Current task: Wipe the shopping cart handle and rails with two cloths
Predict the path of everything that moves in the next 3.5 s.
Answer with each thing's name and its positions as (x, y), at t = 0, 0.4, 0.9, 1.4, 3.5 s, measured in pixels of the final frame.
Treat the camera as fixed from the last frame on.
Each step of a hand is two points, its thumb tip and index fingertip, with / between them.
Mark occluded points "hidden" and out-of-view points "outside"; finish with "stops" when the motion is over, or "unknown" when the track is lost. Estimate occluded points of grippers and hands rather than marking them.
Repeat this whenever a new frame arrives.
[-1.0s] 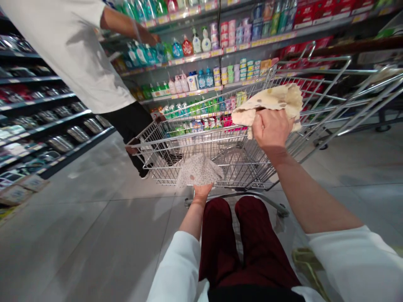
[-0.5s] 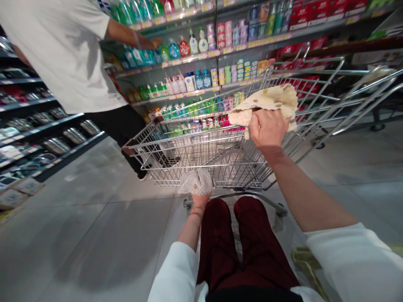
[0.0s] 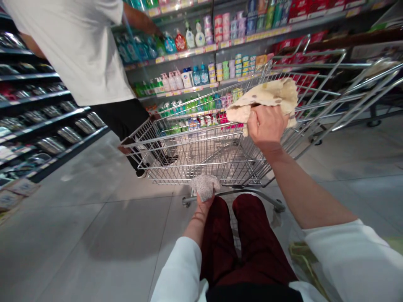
grey speckled cloth: (205, 185) (207, 167) (214, 170) (212, 178) (231, 168)
cream spotted cloth: (266, 98) (266, 98) (265, 99) (265, 99) (253, 95)
left hand: (216, 188)/(212, 181) (217, 176)/(214, 170) (223, 178)/(222, 169) (225, 181)/(221, 174) (244, 170)/(242, 167)
right hand: (252, 113)/(251, 115) (252, 112)/(250, 115) (251, 112)/(250, 115) (251, 111)/(250, 114) (244, 104)/(241, 108)

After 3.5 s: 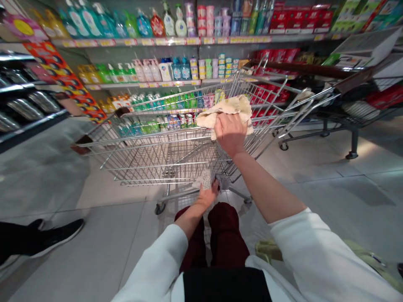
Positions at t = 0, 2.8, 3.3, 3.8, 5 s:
grey speckled cloth: (206, 180) (195, 132) (195, 131) (194, 131) (144, 142)
cream spotted cloth: (228, 111) hidden hidden (281, 146) (242, 114)
left hand: (219, 182)/(217, 178) (195, 120)/(191, 127) (195, 120)/(191, 128) (196, 121)/(191, 129) (143, 130)/(147, 139)

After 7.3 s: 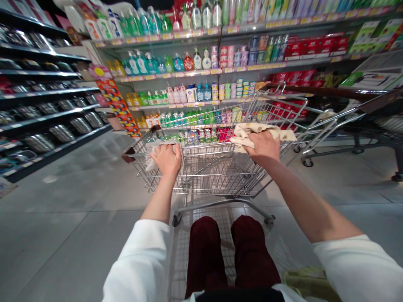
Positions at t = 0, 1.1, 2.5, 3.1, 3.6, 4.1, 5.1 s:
grey speckled cloth: (159, 153) (150, 153) (166, 149) (146, 152) (145, 153) (145, 152) (195, 143)
cream spotted cloth: (258, 133) (272, 132) (221, 137) (264, 132) (277, 131) stops
left hand: (179, 146)/(175, 148) (167, 151)/(164, 153) (183, 149)/(179, 151) (162, 152)/(160, 154) (162, 151)/(159, 153) (162, 150)/(159, 152) (215, 143)/(208, 146)
right hand: (244, 144)/(245, 138) (257, 144)/(260, 137) (212, 148)/(214, 142) (254, 144)/(257, 142) (265, 142)/(269, 141) (262, 144)/(265, 132) (258, 142)/(263, 131)

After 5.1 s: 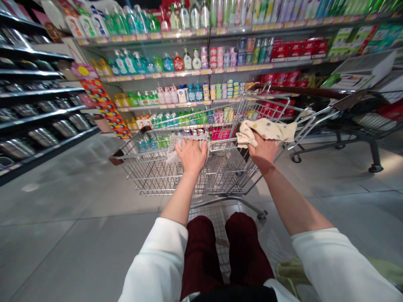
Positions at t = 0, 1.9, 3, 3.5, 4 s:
cream spotted cloth: (266, 131) (275, 150) (289, 144) (272, 152) (258, 160)
right hand: (247, 140)/(251, 129) (258, 160)/(257, 155) (271, 147)/(270, 142) unknown

